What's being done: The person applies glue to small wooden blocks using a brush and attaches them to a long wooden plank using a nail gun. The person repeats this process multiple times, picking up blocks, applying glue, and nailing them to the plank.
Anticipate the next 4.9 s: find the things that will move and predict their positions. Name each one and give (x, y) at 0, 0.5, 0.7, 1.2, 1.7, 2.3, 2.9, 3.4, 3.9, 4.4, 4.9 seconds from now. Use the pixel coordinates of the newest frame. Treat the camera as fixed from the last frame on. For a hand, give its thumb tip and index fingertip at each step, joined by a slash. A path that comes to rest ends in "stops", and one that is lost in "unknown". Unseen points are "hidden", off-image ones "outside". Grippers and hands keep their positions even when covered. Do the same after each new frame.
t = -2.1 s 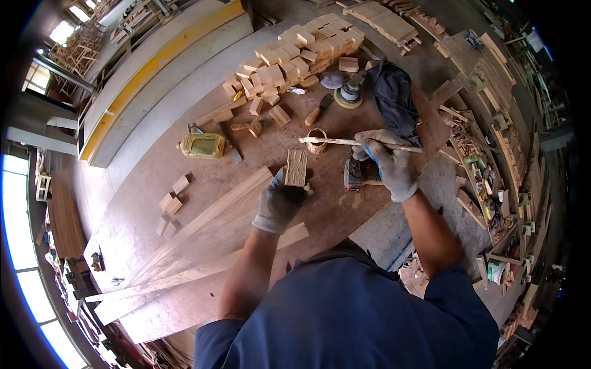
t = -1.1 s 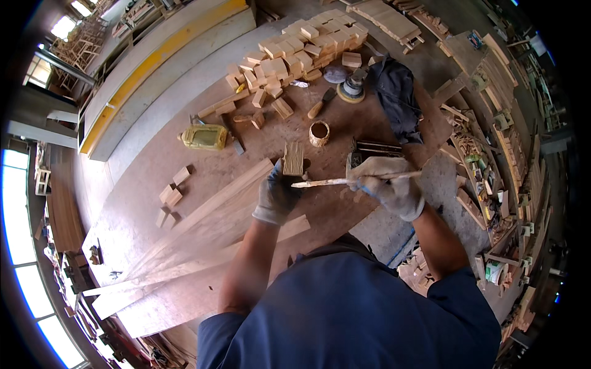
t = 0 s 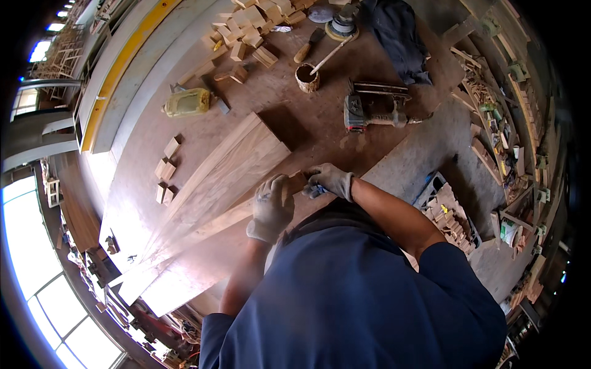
small wooden block: (294, 184) (271, 165) (271, 166) (280, 162) (282, 161) hidden hidden hidden hidden (285, 162) (284, 161)
grey and red nail gun: (374, 110) (374, 110) (374, 110) (374, 110) (374, 110) (374, 110) (374, 110) (374, 110) (374, 110) (368, 113) (359, 120)
long narrow wooden plank: (199, 233) (194, 219) (195, 217) (200, 215) (200, 213) (194, 236) (190, 220) (187, 224) (191, 216) stops
left hand: (289, 195)/(286, 177) (272, 172)/(266, 155) (274, 173)/(268, 155) (279, 170)/(274, 153) (283, 171)/(275, 149) (284, 165)/(285, 158) (286, 165)/(288, 154) (286, 166)/(287, 157) (284, 160)/(282, 151) (283, 169)/(279, 155) (283, 169)/(278, 155)
right hand: (307, 181)/(299, 181) (291, 151)/(288, 155) (295, 157)/(294, 163) (299, 165)/(294, 165) (296, 162)/(294, 161) (283, 161)/(292, 158) (284, 160)/(292, 157) (282, 160)/(291, 157) (286, 157)/(294, 154) (376, 132)/(372, 107) (367, 124)/(360, 111)

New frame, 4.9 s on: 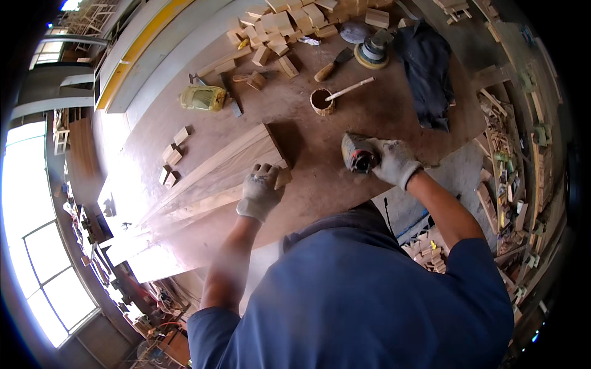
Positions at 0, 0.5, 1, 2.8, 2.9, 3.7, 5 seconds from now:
small wooden block: (283, 177) (284, 179) (285, 179) hidden hidden (284, 173) (295, 169)
grey and red nail gun: (363, 154) (330, 169) (325, 172) (324, 149) (320, 150) (256, 153) (237, 173)
left hand: (280, 184)/(279, 170) (281, 185)/(280, 170) (281, 185)/(281, 171) (287, 180)/(286, 167) (287, 179)/(287, 166) (306, 167)/(301, 157) (312, 154)/(310, 142)
right hand: (370, 160)/(366, 145) (332, 181)/(328, 170) (328, 180)/(327, 171) (323, 173)/(319, 147) (321, 173)/(317, 146) (268, 173)/(265, 158) (249, 173)/(258, 162)

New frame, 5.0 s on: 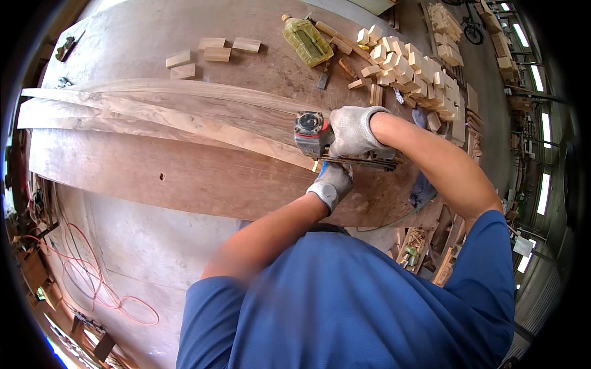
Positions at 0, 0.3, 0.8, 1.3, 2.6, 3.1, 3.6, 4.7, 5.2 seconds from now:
small wooden block: (318, 166) (318, 165) (319, 165) (330, 169) hidden hidden hidden hidden hidden
grey and red nail gun: (323, 138) (322, 138) (327, 136) (388, 182) (383, 200) stops
long narrow wooden plank: (175, 118) (176, 117) (176, 118) (179, 119) (183, 120) (179, 123) (153, 125) (157, 183) (138, 257)
left hand: (348, 167)/(348, 156) (348, 167)/(348, 157) (347, 169)/(346, 158) (318, 165)/(319, 160) (304, 171)/(313, 157) (304, 171)/(312, 158) (201, 161)/(196, 161) (120, 162)/(145, 156) (117, 359)/(157, 321)
right hand: (339, 150)/(348, 147) (338, 149)/(347, 146) (342, 150)/(353, 140) (387, 199)/(390, 191) (308, 169)/(313, 162) (314, 166)/(316, 162) (318, 206)/(329, 185) (314, 271)/(325, 256) (262, 258)/(268, 244)

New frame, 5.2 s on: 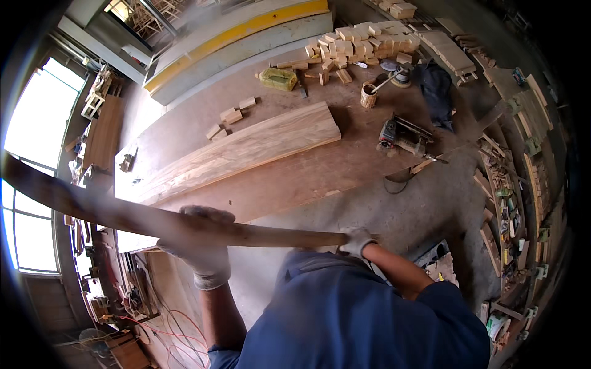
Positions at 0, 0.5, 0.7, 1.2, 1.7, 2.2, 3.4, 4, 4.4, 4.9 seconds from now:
small wooden block: (247, 103) (247, 103) (247, 103) (247, 103) (247, 103) (247, 103) (247, 103) (247, 109) (273, 104) (336, 99)
long narrow wooden plank: (208, 232) (318, 241) (300, 256) (245, 228) (214, 202) (220, 175) (230, 153) (239, 153) stops
left hand: (157, 248)/(197, 211) (324, 260)/(297, 239) (314, 268)/(295, 254) (262, 231)/(265, 224) (225, 210)/(230, 202) (233, 187)/(232, 170) (256, 149)/(255, 141) (247, 118)/(247, 109) (273, 113)/(270, 105) (329, 102)/(334, 101)
right hand: (339, 249)/(341, 235) (467, 158)/(469, 142) (481, 173)/(472, 161) (433, 199)/(422, 200) (421, 188)/(413, 188) (289, 169)/(289, 175) (354, 151)/(353, 157) (389, 130)/(385, 137) (386, 92)/(389, 94) (391, 79)/(390, 86)

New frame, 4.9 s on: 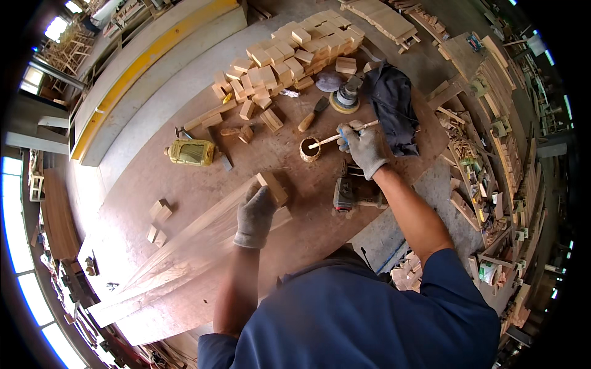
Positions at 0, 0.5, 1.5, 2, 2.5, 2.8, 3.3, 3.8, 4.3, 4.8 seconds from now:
wooden glue brush stick: (344, 135) (345, 137) (351, 150) (350, 160) (347, 157) (343, 181) (345, 159) (347, 184) (345, 173) (344, 181)
small wooden block: (272, 188) (285, 182) (289, 176) (296, 177) (293, 178) (291, 176) (291, 180) (285, 179) (282, 183) (278, 180)
left hand: (264, 188)/(270, 178) (274, 183)/(284, 174) (276, 176)/(289, 167) (281, 175)/(297, 167) (278, 179)/(297, 169) (275, 177)/(290, 166) (275, 180)/(292, 169) (270, 179)/(287, 169) (264, 182)/(284, 172) (261, 181)/(281, 170)
right hand: (342, 128)/(340, 135) (342, 130)/(340, 137) (362, 140)/(356, 143) (366, 148)/(357, 151) (361, 147)/(352, 149) (355, 169)/(347, 172) (357, 152)/(348, 152) (358, 177)/(349, 179) (355, 176)/(347, 173) (354, 187)/(346, 186)

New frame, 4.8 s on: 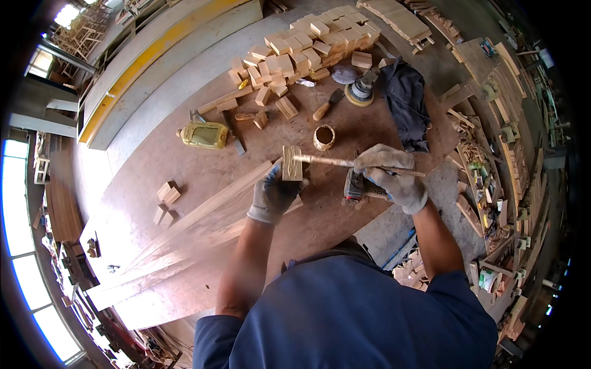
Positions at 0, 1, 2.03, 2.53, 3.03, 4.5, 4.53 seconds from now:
wooden glue brush stick: (359, 165) (367, 139) (343, 114) stops
small wooden block: (292, 163) (283, 170) (292, 202) (292, 201) (292, 200) hidden hidden
left hand: (274, 164)/(294, 155) (270, 172)/(282, 162) (287, 215)/(287, 193) (293, 211)/(288, 190) (292, 207)/(290, 199) (295, 206)/(295, 197) (295, 206)/(295, 197)
right hand: (368, 172)/(360, 170) (368, 138)/(362, 138) (345, 193)/(346, 184) (308, 209)/(309, 200) (297, 205)/(301, 201) stops

